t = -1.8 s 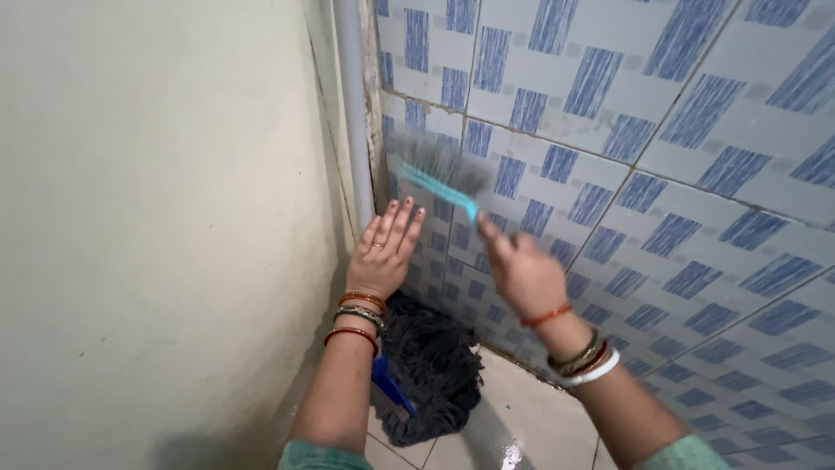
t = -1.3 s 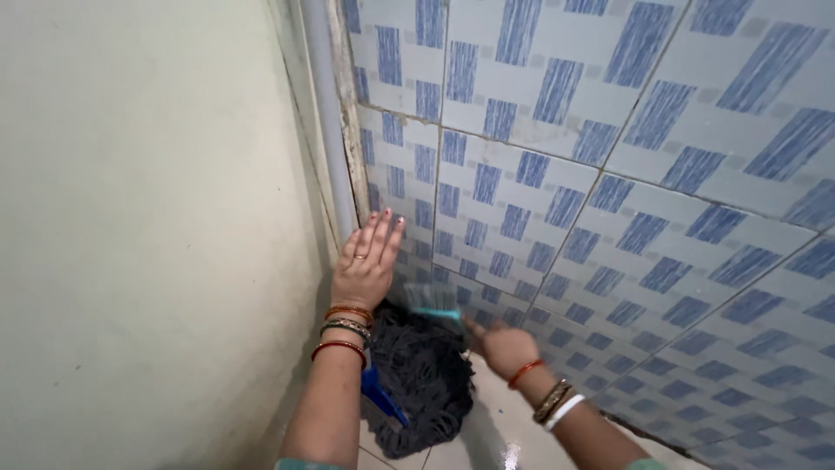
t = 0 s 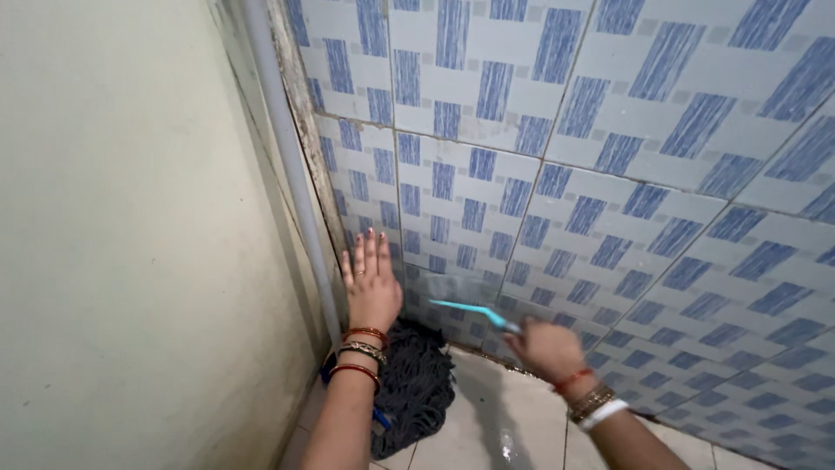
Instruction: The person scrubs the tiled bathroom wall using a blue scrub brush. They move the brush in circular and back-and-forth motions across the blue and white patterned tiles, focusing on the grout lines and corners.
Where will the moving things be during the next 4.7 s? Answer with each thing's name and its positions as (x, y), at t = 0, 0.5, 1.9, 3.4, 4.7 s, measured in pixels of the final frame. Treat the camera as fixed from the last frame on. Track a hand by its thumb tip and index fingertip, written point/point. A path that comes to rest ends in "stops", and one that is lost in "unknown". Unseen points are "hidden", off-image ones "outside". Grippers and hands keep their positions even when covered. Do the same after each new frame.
turquoise scrub brush with grey bristles: (470, 300) (472, 257) (467, 299) (471, 272) (437, 271)
left hand: (386, 275)/(380, 233) (402, 278)/(397, 233) (403, 283)/(398, 239) (395, 287)/(389, 245) (420, 298)/(411, 296)
right hand: (505, 333)/(526, 332) (511, 301)/(531, 297) (498, 334)/(514, 339) (515, 306)/(541, 310) (559, 221)/(560, 178)

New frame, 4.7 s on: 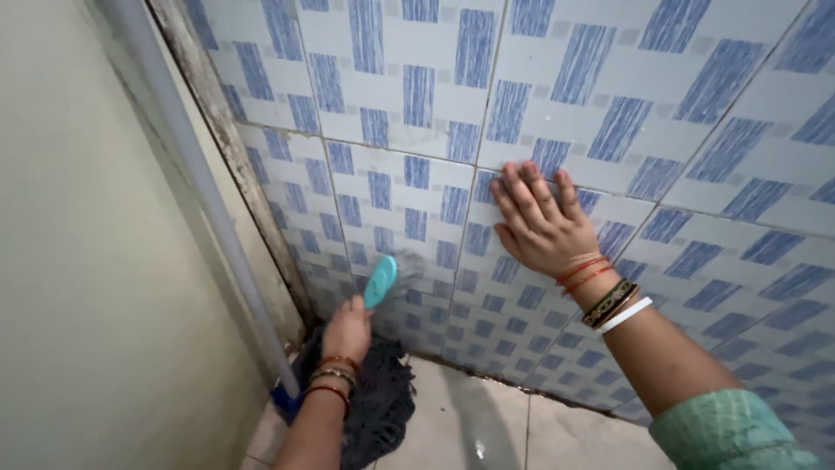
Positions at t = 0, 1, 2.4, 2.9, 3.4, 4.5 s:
turquoise scrub brush with grey bristles: (386, 279) (363, 275) (424, 217) (435, 241) (417, 258) (439, 282)
left hand: (370, 309)/(361, 308) (368, 304)/(353, 306) (421, 259)/(406, 260) (419, 279)/(407, 273) (407, 293)/(391, 285) (460, 313)/(454, 320)

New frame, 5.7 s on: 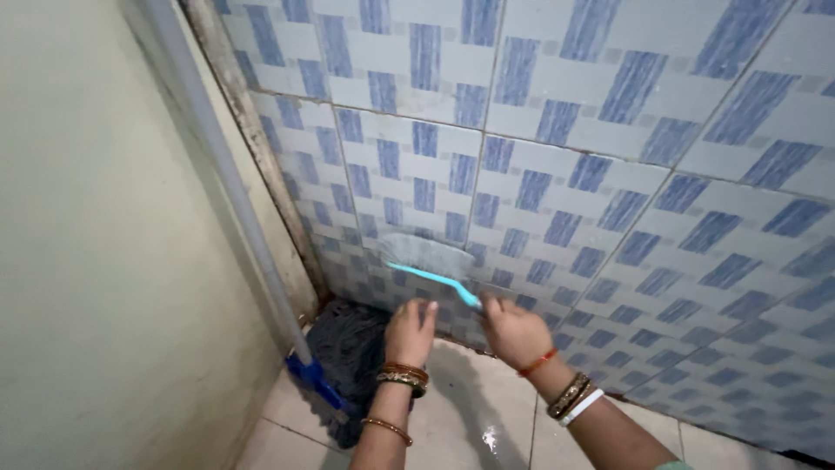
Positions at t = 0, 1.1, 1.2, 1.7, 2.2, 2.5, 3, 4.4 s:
turquoise scrub brush with grey bristles: (434, 270) (373, 297) (367, 289) (392, 304) (478, 329) (374, 302) (456, 333) (467, 341)
left hand: (434, 303)/(424, 302) (380, 312)/(359, 296) (382, 312)/(359, 294) (378, 314)/(354, 297) (380, 317)/(358, 298) (379, 319)/(359, 298) (379, 322)/(359, 300) (391, 322)/(372, 300)
right hand: (485, 320)/(485, 300) (425, 334)/(405, 307) (414, 323)/(396, 298) (439, 335)/(421, 310) (529, 363)/(511, 339) (411, 324)/(405, 317) (499, 368)/(486, 339) (507, 382)/(495, 351)

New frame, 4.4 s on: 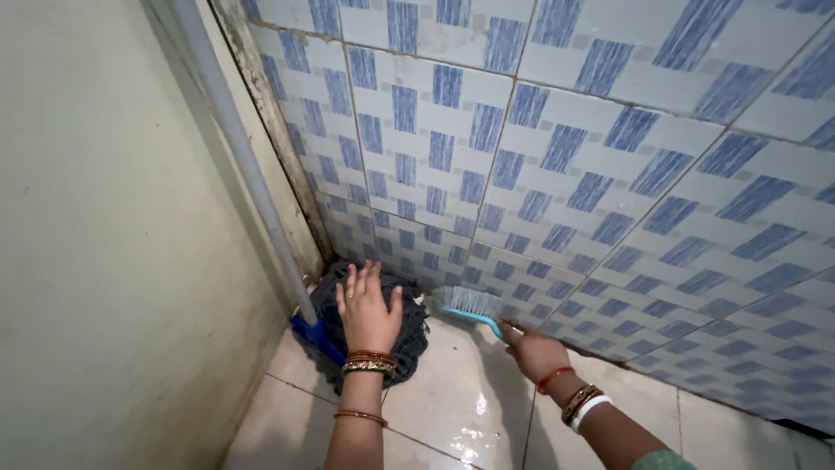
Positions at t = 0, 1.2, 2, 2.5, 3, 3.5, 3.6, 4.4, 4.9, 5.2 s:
turquoise scrub brush with grey bristles: (471, 309) (439, 255) (471, 294) (587, 182) (555, 85) (692, 18) (590, 12) outside outside outside
left hand: (396, 288)/(376, 264) (401, 285)/(379, 259) (438, 296)/(418, 265) (503, 296)/(481, 266) (544, 174)/(535, 147) (604, 100)/(586, 92) (532, 81)/(512, 82) outside (497, 34)/(469, 46) outside
right hand: (510, 351)/(498, 320) (477, 307)/(468, 274) (506, 339)/(500, 310) (587, 277)/(609, 242) (595, 255)/(623, 197) outside outside outside outside outside

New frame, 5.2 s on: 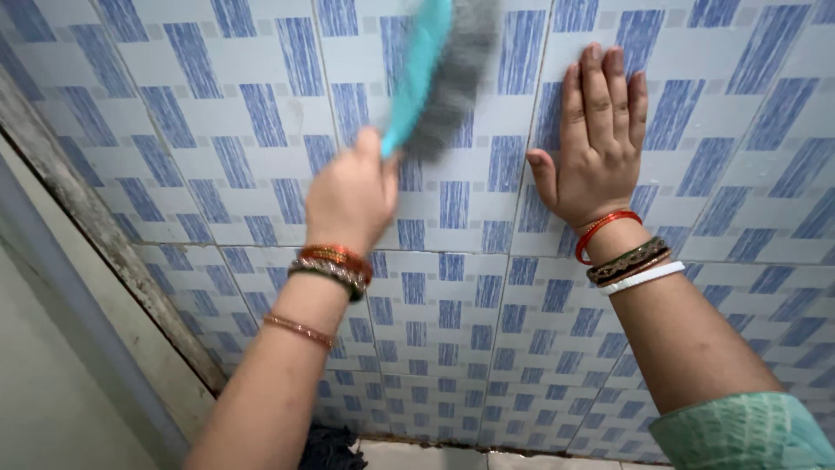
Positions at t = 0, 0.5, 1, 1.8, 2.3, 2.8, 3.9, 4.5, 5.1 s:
turquoise scrub brush with grey bristles: (431, 70) (324, 68) (284, 99) (359, 81) (298, 167) (332, 224) (468, 138) (480, 77) (516, 59)
left hand: (392, 155)/(376, 153) (306, 142)/(286, 144) (278, 166)/(261, 170) (353, 168)/(339, 177) (292, 228)/(278, 228) (301, 267)/(287, 270) (416, 195)/(397, 193) (427, 152)/(404, 150) (450, 138)/(428, 137)

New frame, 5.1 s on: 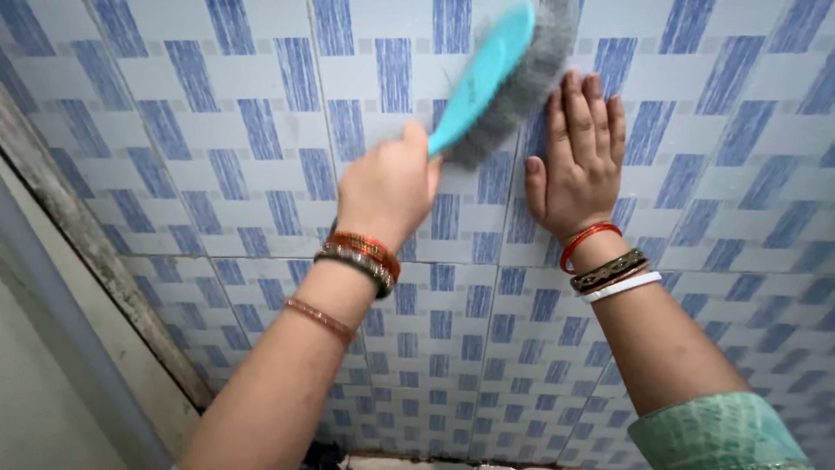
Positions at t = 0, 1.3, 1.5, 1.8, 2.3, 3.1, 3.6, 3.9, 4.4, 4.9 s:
turquoise scrub brush with grey bristles: (493, 81) (419, 172) (348, 213) (393, 122) (351, 158) (414, 310) (427, 274) (469, 345) (463, 252) (439, 294)
left hand: (431, 153)/(410, 152) (378, 232)/(361, 233) (308, 263)/(295, 260) (356, 194)/(344, 188) (314, 221)/(296, 221) (387, 351)/(369, 347) (450, 356)/(433, 336) (383, 350)/(354, 321) (369, 334)/(340, 297) (335, 349)/(339, 295)

